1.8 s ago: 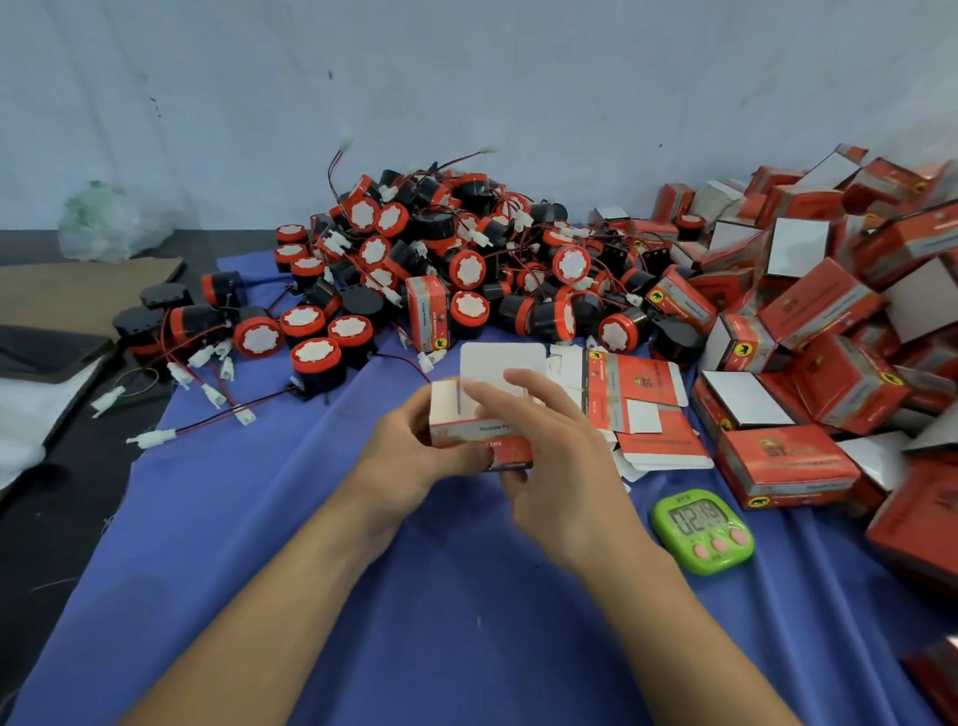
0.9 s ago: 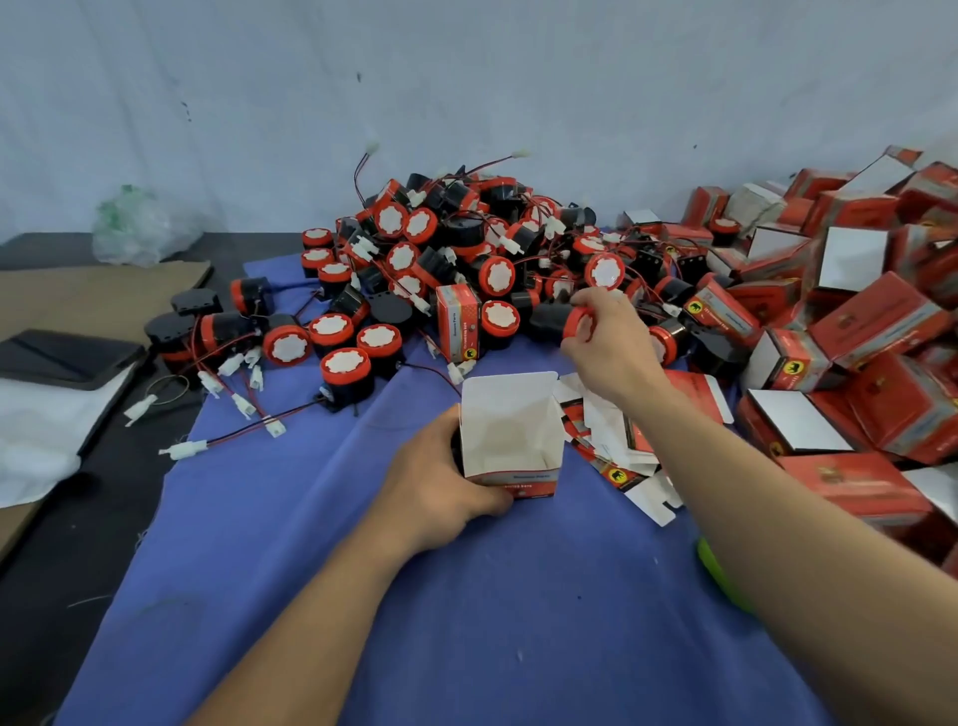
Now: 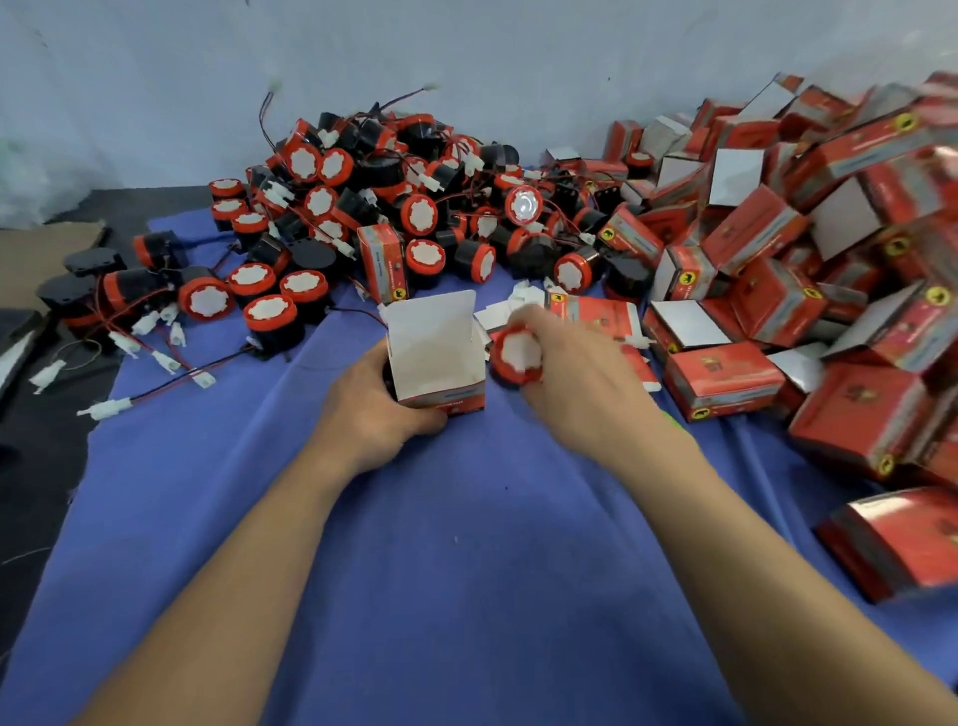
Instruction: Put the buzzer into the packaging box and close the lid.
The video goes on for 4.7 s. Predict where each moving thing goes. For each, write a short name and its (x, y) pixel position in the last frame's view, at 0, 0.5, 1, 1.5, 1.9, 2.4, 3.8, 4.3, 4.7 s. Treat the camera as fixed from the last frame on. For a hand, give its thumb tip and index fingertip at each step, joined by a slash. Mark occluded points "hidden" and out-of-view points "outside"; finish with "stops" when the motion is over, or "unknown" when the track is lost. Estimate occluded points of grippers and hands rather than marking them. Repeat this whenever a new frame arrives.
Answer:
red cardboard packaging box: (437, 359) (432, 350) (437, 366) (449, 378) (461, 382) (454, 381) (461, 380) (465, 379) (469, 380)
red and black wired buzzer: (516, 355) (415, 357) (424, 378) (437, 384) (450, 388) (442, 384) (447, 384) stops
left hand: (446, 420)/(431, 354) (440, 403)/(435, 354) (433, 388)/(444, 339) (445, 379)/(451, 350) (459, 379)/(460, 354) (460, 369)/(462, 366) (451, 376)/(459, 351) (456, 381)/(451, 345) (458, 381)/(455, 342)
right hand: (540, 376)/(515, 323) (447, 377)/(433, 338) (454, 404)/(440, 381) (543, 302)/(557, 287) (528, 297)/(513, 303) (460, 367)/(460, 376) (469, 358)/(481, 364) (487, 395)/(485, 404) (508, 359)/(509, 300)

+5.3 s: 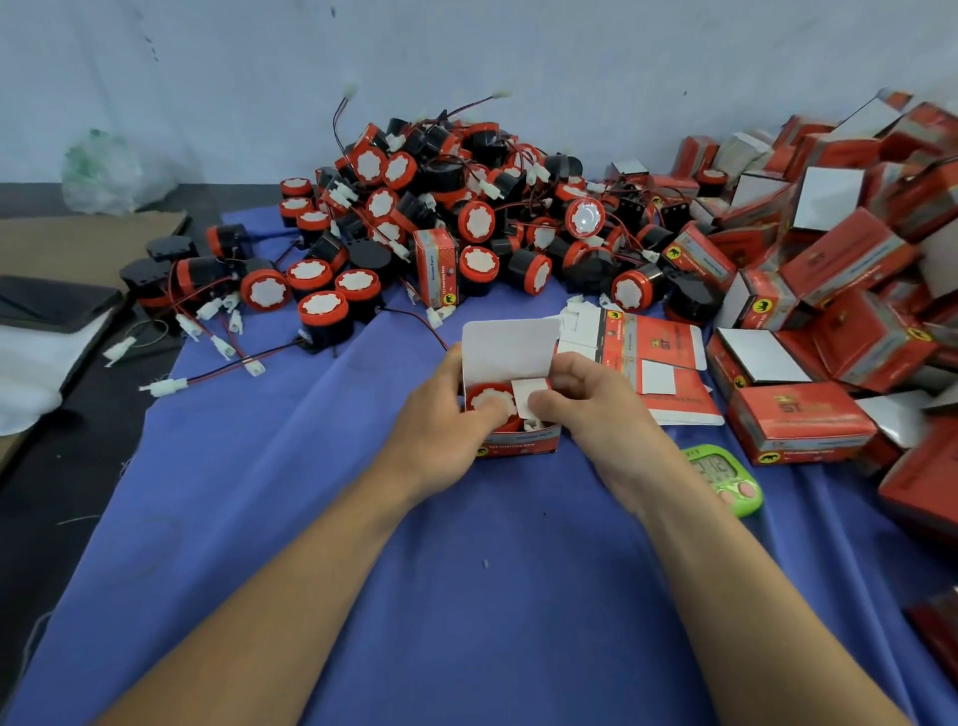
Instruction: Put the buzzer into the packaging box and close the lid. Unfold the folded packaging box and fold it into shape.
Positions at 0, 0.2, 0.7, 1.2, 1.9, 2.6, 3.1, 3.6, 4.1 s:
red cardboard packaging box: (510, 400) (511, 400) (484, 406) (490, 410) (493, 432) (493, 438) (484, 435) (514, 433) outside
red and black wired buzzer: (491, 404) (490, 405) (465, 403) (471, 412) hidden hidden hidden hidden hidden
left hand: (503, 400)/(500, 354) (522, 414)/(501, 351) (490, 386)/(461, 366) (444, 369)/(495, 363) (435, 439)/(496, 409) (490, 424)/(508, 395) (480, 405)/(505, 400) (478, 382)/(486, 349) (467, 399)/(472, 358)
right hand: (530, 403)/(519, 370) (533, 398)/(518, 369) (510, 405)/(495, 376) (519, 409)/(497, 370) (548, 422)/(495, 404) (506, 433)/(482, 386) (500, 464)/(501, 373) (505, 468)/(526, 427) (629, 312)/(651, 279)

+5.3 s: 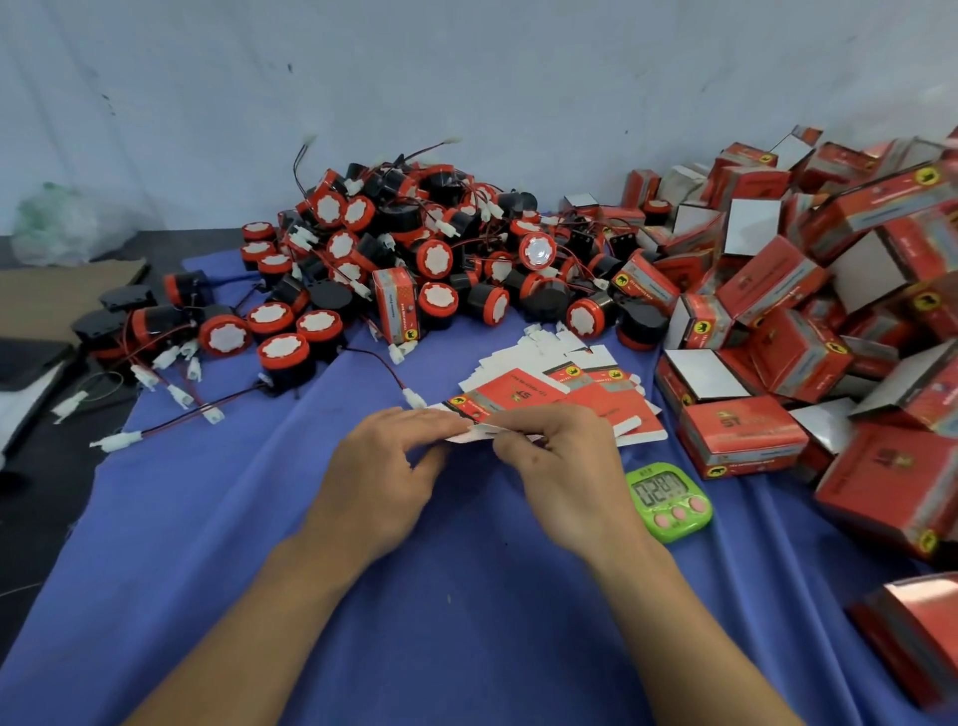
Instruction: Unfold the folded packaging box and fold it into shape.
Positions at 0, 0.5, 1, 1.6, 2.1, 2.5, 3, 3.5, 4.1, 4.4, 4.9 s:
red cardboard packaging box: (501, 404) (461, 414) (460, 433) (453, 427) (485, 432) (496, 436) (440, 431) (461, 437) (452, 454) (454, 452) (479, 441)
left hand: (435, 445)/(473, 419) (443, 427)/(456, 400) (440, 430)/(462, 403) (418, 432)/(442, 356) (457, 444)/(432, 356) (481, 416)/(486, 380) (417, 395)/(425, 383) (447, 441)/(456, 374) (436, 448)/(434, 364) (457, 439)/(451, 364) (454, 430)/(477, 393)
right hand: (504, 436)/(477, 431) (440, 455)/(456, 361) (418, 487)/(448, 345) (461, 474)/(462, 351) (527, 433)/(510, 367) (558, 405)/(518, 385) (446, 441)/(446, 445) (457, 442)/(461, 407) (476, 423)/(443, 408) (472, 442)/(444, 421) (494, 424)/(474, 389)

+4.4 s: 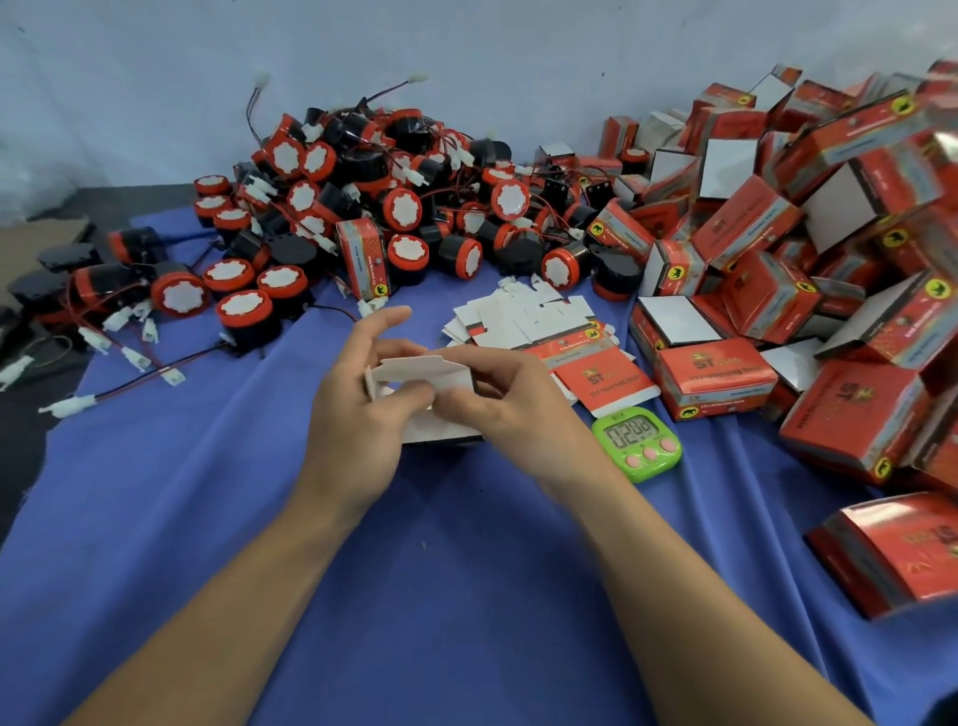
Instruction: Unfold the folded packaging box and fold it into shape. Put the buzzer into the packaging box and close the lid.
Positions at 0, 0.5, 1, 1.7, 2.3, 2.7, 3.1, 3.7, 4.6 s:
red cardboard packaging box: (424, 400) (450, 390) (454, 401) (458, 396) (396, 354) (406, 360) (406, 357) (394, 355) (411, 351)
red and black wired buzzer: (461, 256) (461, 256) (461, 256) (461, 256) (461, 256) (454, 253) (466, 220) (466, 382) (393, 374)
left hand: (427, 388)/(418, 311) (424, 380)/(446, 340) (432, 380)/(448, 358) (411, 346)/(413, 305) (420, 404)/(382, 344) (421, 414)/(397, 348) (424, 410)/(397, 342) (411, 413)/(387, 340) (425, 422)/(414, 344)
right hand: (442, 391)/(412, 371) (466, 374)/(445, 339) (466, 391)/(448, 354) (468, 355)/(453, 348) (481, 350)/(486, 271) (456, 272)/(462, 222) (459, 230)/(473, 203) (442, 417)/(451, 336) (387, 395)/(418, 362)

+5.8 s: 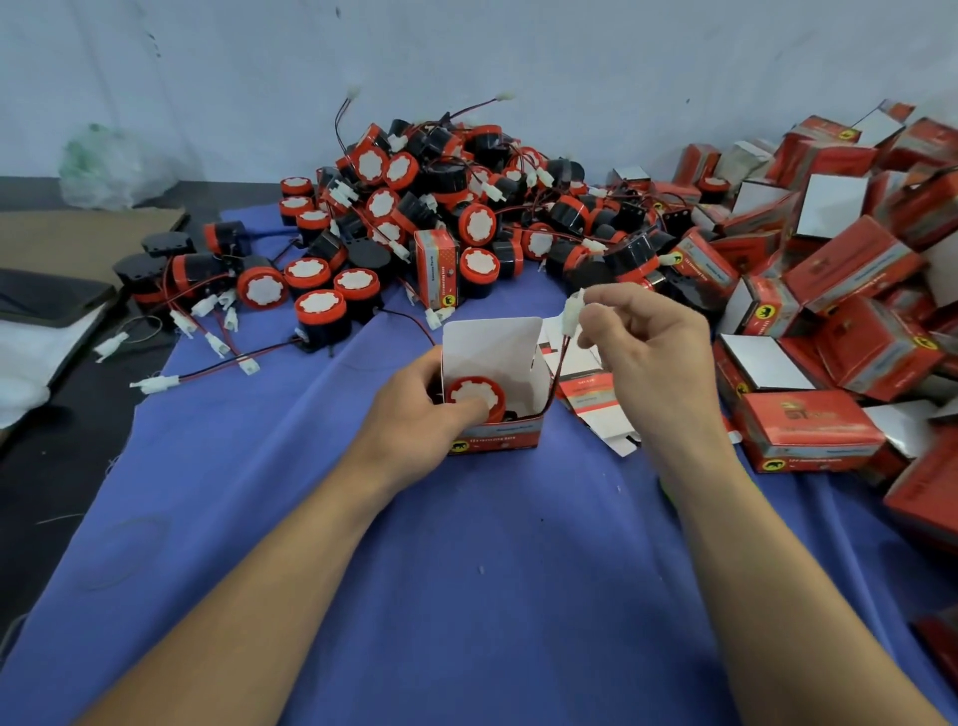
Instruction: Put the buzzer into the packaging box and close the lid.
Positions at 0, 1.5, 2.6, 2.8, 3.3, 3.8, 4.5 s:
red cardboard packaging box: (494, 392) (491, 397) (492, 399) (497, 398) (485, 407) (494, 410) (516, 418)
red and black wired buzzer: (476, 400) (475, 399) (479, 403) (478, 403) (471, 408) (476, 421) hidden
left hand: (484, 401)/(488, 368) (484, 398)/(490, 371) (492, 399)/(494, 365) (491, 396)/(494, 367) (485, 403)/(497, 373) (487, 383)/(497, 372) (493, 387)/(511, 394)
right hand: (590, 306)/(576, 301) (525, 396)/(522, 403) (527, 414)/(519, 392) (610, 358)/(593, 329) (521, 389)/(512, 396) (513, 413)/(495, 381) (524, 393)/(513, 383)

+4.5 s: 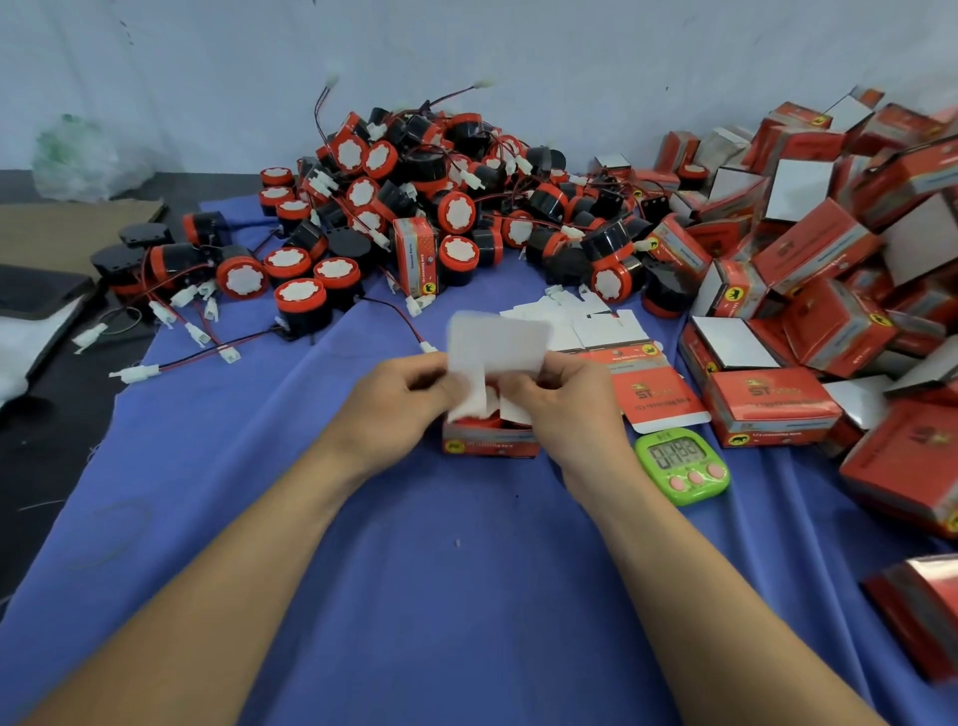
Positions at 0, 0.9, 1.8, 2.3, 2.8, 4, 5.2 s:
red cardboard packaging box: (493, 400) (486, 430) (491, 430) (488, 429) (477, 425) (492, 410) (497, 407)
left hand: (469, 369)/(487, 376) (452, 411)/(489, 393) (473, 454)/(491, 392) (481, 416)/(494, 374) (466, 408)/(486, 374) (465, 405)/(488, 391) (474, 406)/(495, 388)
right hand: (500, 375)/(489, 365) (505, 440)/(489, 390) (509, 442)/(492, 387) (512, 389)/(492, 379) (497, 421)/(473, 390) (535, 420)/(514, 385) (541, 403)/(534, 384)

